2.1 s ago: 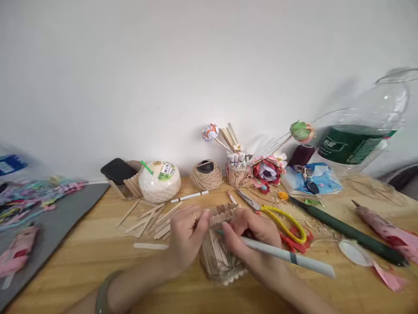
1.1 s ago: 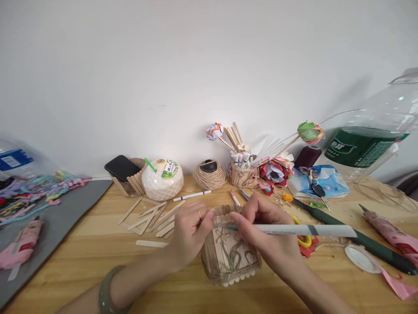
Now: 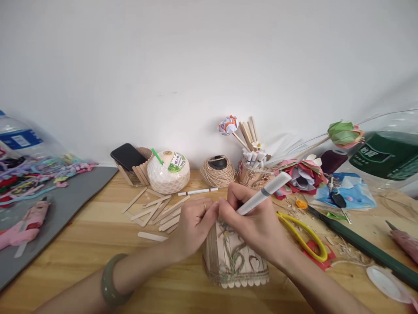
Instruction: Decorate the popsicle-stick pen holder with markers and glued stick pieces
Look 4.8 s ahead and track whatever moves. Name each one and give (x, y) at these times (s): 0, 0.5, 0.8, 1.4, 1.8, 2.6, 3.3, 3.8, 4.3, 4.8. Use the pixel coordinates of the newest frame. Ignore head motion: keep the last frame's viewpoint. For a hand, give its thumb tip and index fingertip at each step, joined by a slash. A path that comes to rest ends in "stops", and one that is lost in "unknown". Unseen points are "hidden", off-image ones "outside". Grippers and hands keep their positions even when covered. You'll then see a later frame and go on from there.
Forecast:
white marker with green tip: (257, 200) (255, 200) (260, 200) (260, 201) (260, 201) (258, 202) (257, 208) (257, 207) (256, 212) (255, 213)
right hand: (224, 203)/(241, 216) (224, 204)/(241, 216) (224, 202)/(242, 216) (222, 201)/(240, 216) (220, 202)/(238, 218) (221, 204)/(239, 221) (217, 211)/(238, 227) (219, 209)/(239, 226) (217, 215)/(236, 230) (217, 217)/(235, 230)

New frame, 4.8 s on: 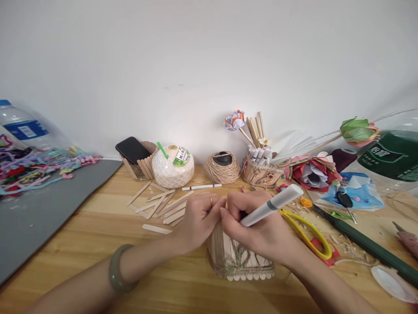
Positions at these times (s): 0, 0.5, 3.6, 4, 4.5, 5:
popsicle-stick pen holder with twine decorations: (239, 248) (242, 244) (252, 267) (264, 277) (255, 260) outside
white marker with green tip: (266, 209) (293, 196) hidden hidden hidden hidden
right hand: (225, 212)/(245, 225) (239, 187)/(262, 211) unknown

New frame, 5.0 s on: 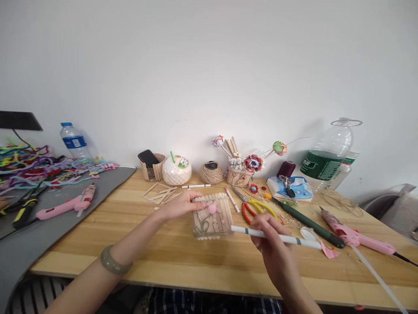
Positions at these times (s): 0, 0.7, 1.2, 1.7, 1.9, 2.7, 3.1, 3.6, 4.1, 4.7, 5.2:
popsicle-stick pen holder with twine decorations: (212, 215) (221, 220) (221, 220) (221, 220) (208, 207) (215, 201) stops
white marker with green tip: (276, 236) (247, 207) (250, 207) (249, 181) (301, 171) (255, 201) (256, 205) stops
small white marker cap: (238, 229) (219, 208) (222, 206) (225, 188) (199, 185) hidden hidden hidden hidden hidden hidden
left hand: (210, 205)/(211, 206) (225, 210)/(224, 216) (222, 199)/(217, 213) (225, 181)/(215, 197) (204, 176)/(197, 194) (207, 180)/(204, 194) stops
right hand: (258, 217)/(254, 232) (239, 190)/(232, 212) (247, 187)/(236, 207) (243, 163)/(242, 184) (290, 151)/(288, 177) (228, 191)/(238, 207) (228, 193)/(237, 212) stops

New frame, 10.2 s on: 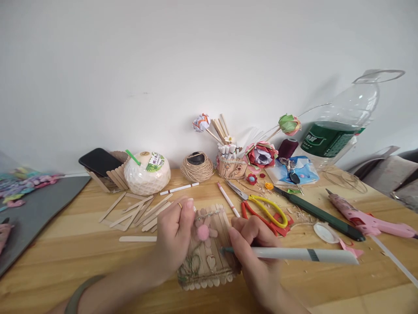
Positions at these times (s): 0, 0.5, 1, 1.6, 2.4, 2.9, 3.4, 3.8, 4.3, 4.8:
popsicle-stick pen holder with twine decorations: (207, 248) (207, 247) (206, 247) (206, 248) (206, 247) (208, 247) (193, 213) (197, 209) (207, 207) (207, 207)
white marker with green tip: (289, 254) (290, 253) (289, 258) (289, 258) (289, 256) (286, 236) (299, 223) (293, 222) (289, 226) (293, 237)
small white marker cap: hidden hidden hidden hidden hidden hidden hidden hidden (193, 198) (194, 188)
left hand: (188, 201)/(187, 227) (188, 202)/(187, 227) (189, 201)/(187, 226) (188, 201)/(187, 226) (188, 201)/(186, 227) (186, 200)/(185, 226) (169, 194)/(171, 214) (201, 219)/(190, 227) (202, 200)/(203, 202) (196, 192)/(203, 185)
right hand: (234, 225)/(250, 257) (233, 224)/(249, 256) (229, 227)/(245, 259) (228, 228)/(245, 258) (232, 228)/(248, 260) (242, 219)/(255, 245) (263, 197)/(267, 221) (256, 196)/(260, 220) (247, 204)/(254, 221) (260, 209)/(258, 226)

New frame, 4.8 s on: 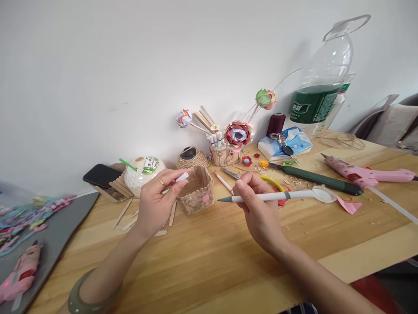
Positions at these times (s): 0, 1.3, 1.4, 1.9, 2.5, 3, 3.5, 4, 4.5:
popsicle-stick pen holder with twine decorations: (196, 191) (196, 191) (196, 191) (196, 190) (196, 206) (200, 214) stops
white marker with green tip: (269, 196) (257, 202) (256, 203) (261, 205) (249, 192) (235, 199) (233, 205) (237, 205) (238, 205)
small white marker cap: (182, 177) (199, 192) (201, 194) (185, 182) (161, 178) (173, 183) stops
left hand: (185, 180)/(190, 172) (196, 193)/(208, 187) (198, 195)/(210, 188) (186, 185)/(195, 181) (162, 182)/(170, 180) (172, 183)/(181, 186) stops
right hand: (236, 179)/(242, 196) (229, 188)/(243, 201) (227, 190)/(243, 202) (239, 186)/(234, 200) (213, 191)/(217, 197) (197, 193)/(213, 203) (196, 199)/(210, 207) stops

